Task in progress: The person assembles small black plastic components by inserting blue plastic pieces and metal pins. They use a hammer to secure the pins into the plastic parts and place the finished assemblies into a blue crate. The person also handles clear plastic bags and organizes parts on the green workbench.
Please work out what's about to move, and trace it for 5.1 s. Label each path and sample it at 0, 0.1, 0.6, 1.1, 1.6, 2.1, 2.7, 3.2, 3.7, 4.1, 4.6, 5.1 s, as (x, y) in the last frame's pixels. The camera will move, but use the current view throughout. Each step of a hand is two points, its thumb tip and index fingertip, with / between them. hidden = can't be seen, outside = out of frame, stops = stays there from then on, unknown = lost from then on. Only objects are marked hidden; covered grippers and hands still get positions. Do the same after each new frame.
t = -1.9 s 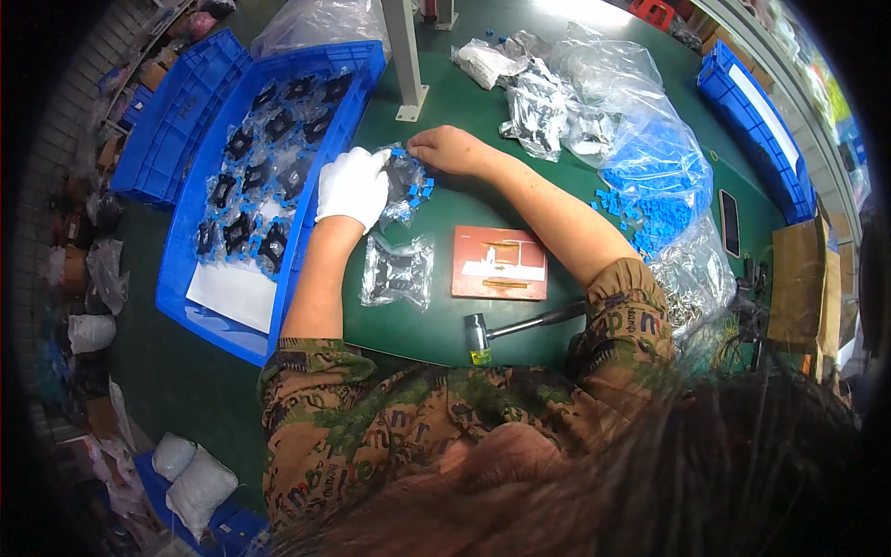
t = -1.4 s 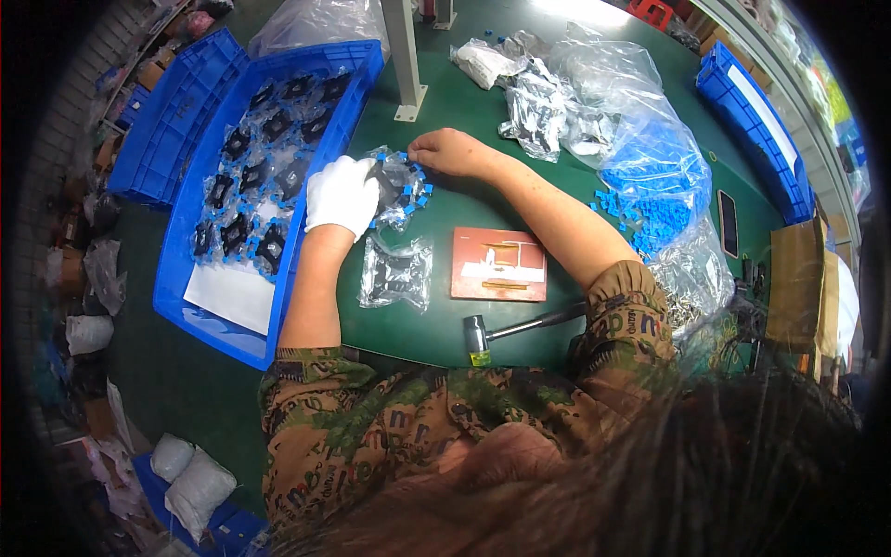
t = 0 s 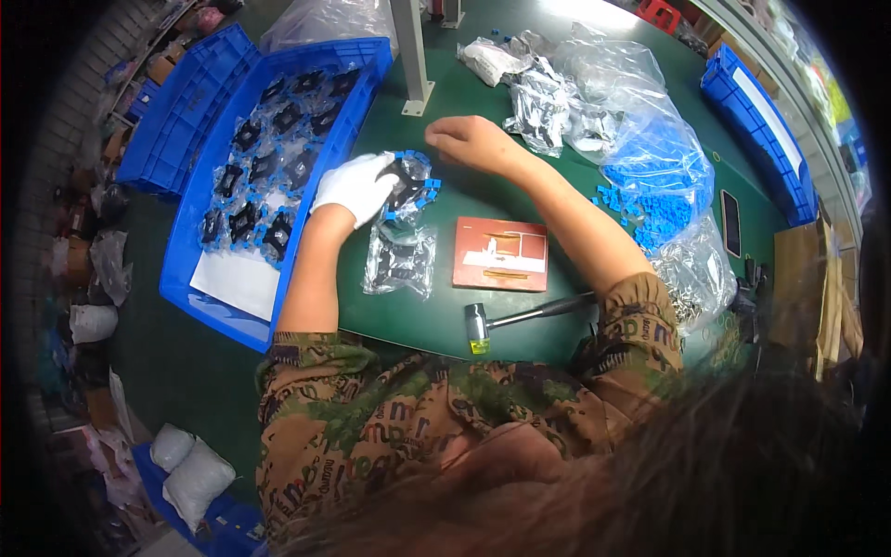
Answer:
stack of bagged black brackets with blue clips: (408, 187) (409, 181) (414, 182) (417, 189) (414, 193) (418, 176) (229, 250) (267, 286) (267, 295) (257, 296) stops
left hand: (396, 179)/(389, 153) (403, 182)/(386, 140) (411, 184)/(428, 141) (436, 195)/(433, 141) (429, 190)/(436, 142) (430, 162)/(431, 138) (232, 230)/(238, 199) (272, 277)/(274, 249) (276, 284)/(268, 252) (324, 265)/(319, 249) (357, 270)/(356, 256) (404, 255)/(393, 222)
right hand: (434, 144)/(432, 143) (457, 170)/(452, 159) (506, 248)/(499, 237) (506, 247)/(499, 236) (509, 242)/(503, 231) (513, 234)/(509, 227) (514, 236)/(509, 229) (523, 229)/(518, 222) (522, 228)/(517, 220) (424, 233)/(425, 219) (417, 226)/(412, 215) (404, 229)/(395, 213)

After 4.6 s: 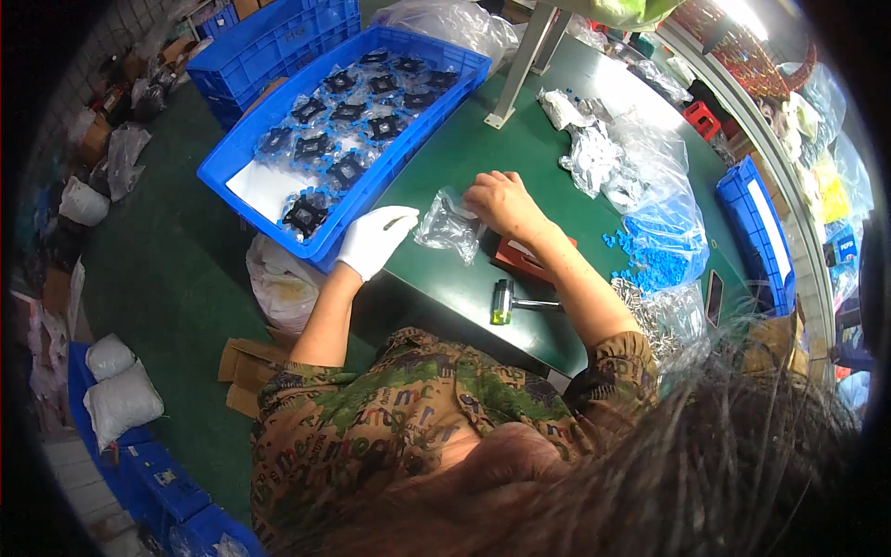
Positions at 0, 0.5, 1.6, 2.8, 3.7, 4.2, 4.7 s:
black X-shaped bracket: (451, 223) (449, 214) (493, 212) (464, 183) (437, 153) (430, 164) (460, 198)
small clear plastic bag: (450, 221) (456, 216) (662, 196) hidden hidden hidden hidden
left hand: (411, 223)/(411, 213) (450, 229)/(448, 201) (471, 195)/(492, 188) (452, 178)/(469, 165) (429, 144)/(440, 143) (425, 159)/(434, 145) (450, 180)/(471, 173)
right hand: (471, 208)/(470, 199) (471, 199)/(469, 184) (657, 217)/(659, 209) (637, 305)/(657, 299) (637, 299)/(642, 290) (632, 297)/(638, 289) (682, 330)/(685, 323)

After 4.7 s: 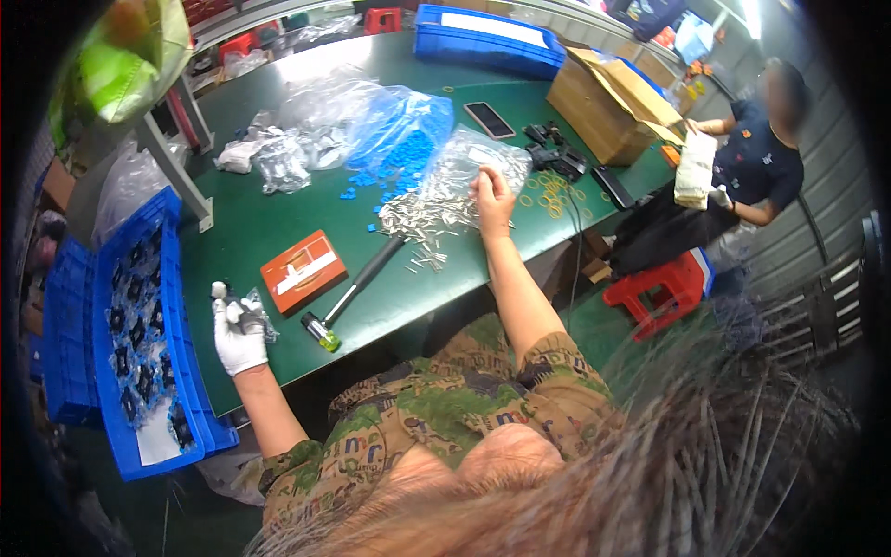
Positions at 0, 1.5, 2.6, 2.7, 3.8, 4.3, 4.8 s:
black X-shaped bracket: (231, 306) (401, 300) (401, 322) (401, 323) (392, 331) (392, 331) (408, 351)
metal pin: (482, 170) (411, 273) (394, 300) (394, 301) (391, 306) (391, 307) (406, 334)
small blue plastic clip: hidden (369, 228) (369, 228) (369, 228) (369, 228) (384, 270) (404, 321)
left hand: (215, 304)/(219, 284) (392, 299)/(392, 287) (396, 311)/(406, 320) (396, 311)/(406, 320) (392, 313)/(398, 322) (393, 316)/(398, 325) (406, 346)/(407, 352)
right hand: (480, 174)/(477, 166) (423, 270)/(421, 272) (403, 300)/(390, 292) (403, 300)/(390, 292) (383, 223)/(368, 224) (374, 232)/(377, 225) (413, 320)/(417, 322)

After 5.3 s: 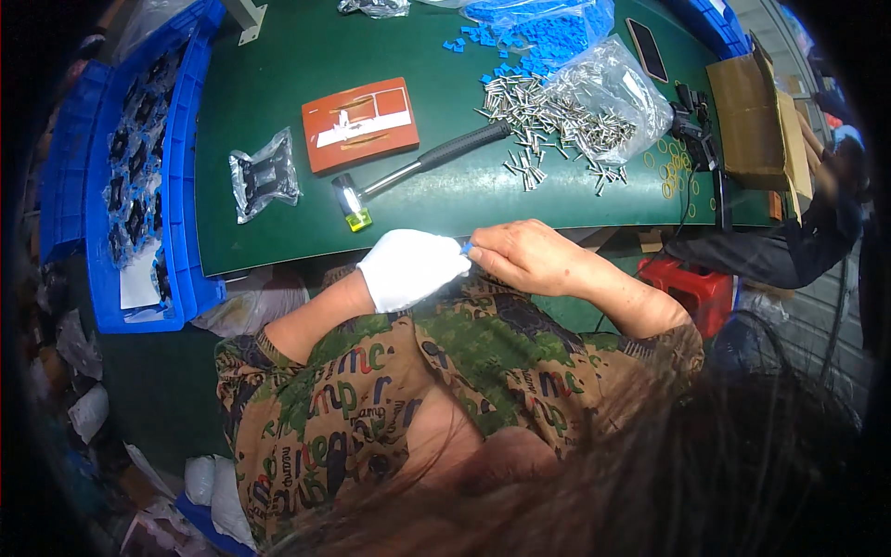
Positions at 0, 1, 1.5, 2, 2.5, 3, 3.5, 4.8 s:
black X-shaped bracket: (457, 276) (452, 275) (458, 219) (456, 235) (457, 249) (447, 256) (444, 258) (445, 240)
small blue plastic clip: (466, 249) (439, 256) (424, 260) hidden hidden hidden hidden hidden
metal pin: hidden hidden hidden (462, 199) (446, 211) (437, 227) (434, 227) (443, 209)
left hand: (459, 270)/(453, 268) (462, 250)/(454, 275) (451, 232)/(474, 202) (454, 219)/(455, 239) (459, 232)/(454, 246) (444, 241)/(456, 254) (434, 241)/(444, 253) (441, 218)/(452, 236)
right hand: (475, 255)/(484, 255) (462, 259)/(478, 279) (508, 169)/(512, 156) (470, 199)/(465, 193) (455, 215)/(446, 206) (458, 223)/(437, 214) (451, 227)/(435, 214) (496, 78)/(501, 73)

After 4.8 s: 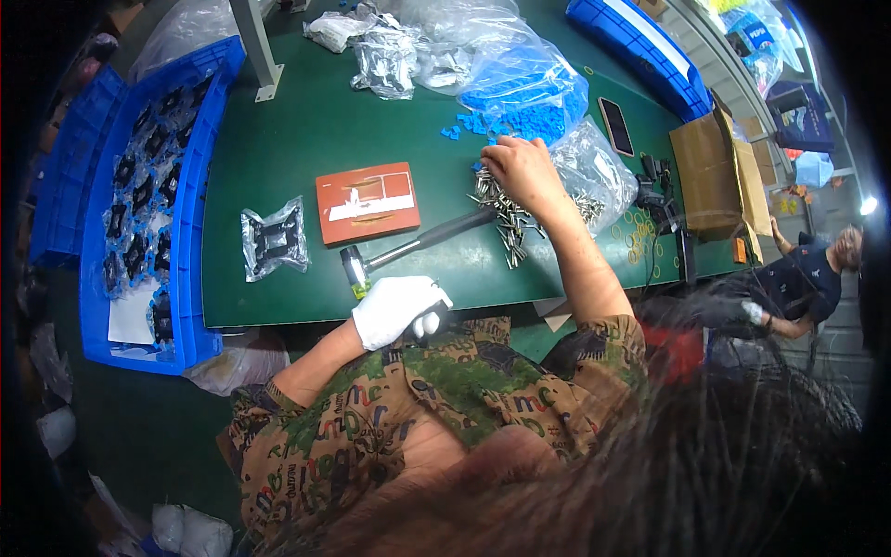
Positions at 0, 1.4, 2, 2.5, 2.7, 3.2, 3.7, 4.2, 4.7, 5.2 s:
black X-shaped bracket: (437, 312) (436, 338) (443, 347) (443, 359) (444, 359) (421, 305) (449, 314) (448, 319) stops
metal pin: (436, 284) (436, 311) hidden hidden hidden hidden hidden hidden hidden hidden
small blue plastic clip: (491, 141) (444, 259) (449, 320) (447, 334) (447, 332) (428, 330) (455, 352) (441, 359) (436, 348) hidden
metal pin: hidden hidden hidden hidden hidden (509, 259) (502, 274) (490, 294) (468, 298) (458, 299)
left hand: (435, 292)/(443, 308) (435, 321)/(440, 334) (443, 334)/(437, 349) (444, 349)/(441, 359) (446, 345)/(444, 359) (413, 326)/(434, 275) (439, 294)/(453, 288) (446, 300)/(456, 294) (455, 308)/(455, 297) (452, 310)/(450, 305)
right hand: (483, 164)/(487, 159) (454, 265)/(458, 262) (457, 328)/(464, 323) (458, 341)/(468, 340) (452, 343)/(469, 349) (519, 279)/(512, 266) (506, 295)/(504, 282) (501, 307)/(498, 297) (472, 311)/(477, 300) (461, 306)/(466, 294)

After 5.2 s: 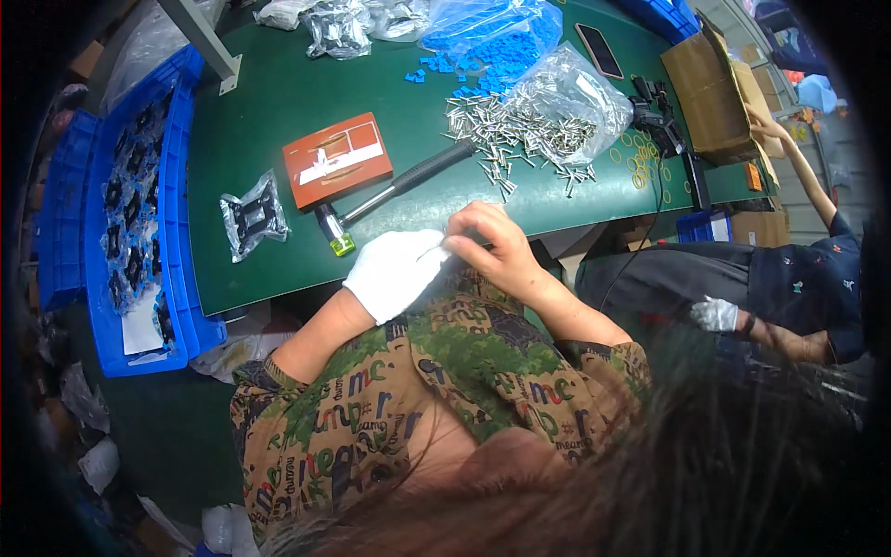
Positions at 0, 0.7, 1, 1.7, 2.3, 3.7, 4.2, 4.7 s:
black X-shaped bracket: (444, 270) (442, 288) (442, 288) (443, 292) (429, 272) (437, 294) (436, 301) (435, 310)
small blue plastic clip: hidden hidden hidden hidden (428, 67) (442, 262) (438, 272) (437, 282)
left hand: (441, 255)/(440, 251) (443, 277)/(446, 278) (440, 274)/(440, 283) (440, 275)/(442, 281) (428, 252)/(434, 265) (433, 288)/(427, 293) (438, 292)/(430, 291) (436, 290)/(435, 304)
right hand: (448, 249)/(452, 235) (450, 252)/(445, 244) (449, 254)/(444, 247) (446, 254)/(440, 248) (433, 77)/(433, 74) (448, 264)/(456, 268) (447, 277)/(455, 275) (437, 288)/(461, 297)

